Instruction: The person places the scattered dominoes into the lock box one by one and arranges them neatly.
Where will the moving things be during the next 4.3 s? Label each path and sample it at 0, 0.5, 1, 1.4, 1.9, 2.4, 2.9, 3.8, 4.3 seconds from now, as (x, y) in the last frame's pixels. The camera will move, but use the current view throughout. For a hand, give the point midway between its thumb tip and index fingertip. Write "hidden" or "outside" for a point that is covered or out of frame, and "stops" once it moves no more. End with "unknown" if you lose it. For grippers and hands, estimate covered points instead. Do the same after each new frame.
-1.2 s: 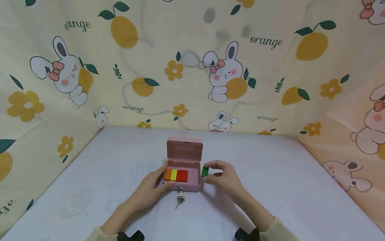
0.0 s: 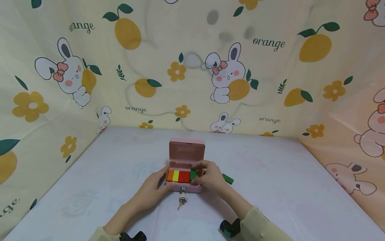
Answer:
right hand: (194, 174) (194, 176) (194, 176) (193, 176) (193, 177) (194, 177) (203, 174) (232, 175) (230, 179)

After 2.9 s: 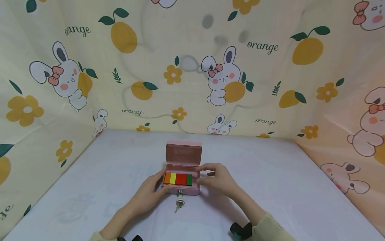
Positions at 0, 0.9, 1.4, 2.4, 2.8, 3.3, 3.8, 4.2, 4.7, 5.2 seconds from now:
right hand: (199, 175) (229, 176) (227, 180) (226, 182) (226, 183) (225, 184) (225, 184) (225, 181) stops

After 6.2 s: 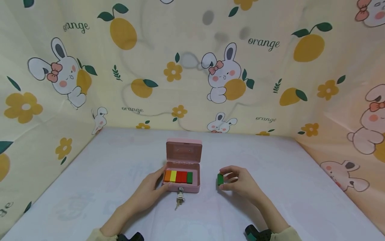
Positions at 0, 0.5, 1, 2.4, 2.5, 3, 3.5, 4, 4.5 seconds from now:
green domino: (220, 179) (209, 172) (196, 171) (194, 176) stops
right hand: (222, 178) (211, 171) (197, 171) (194, 176) stops

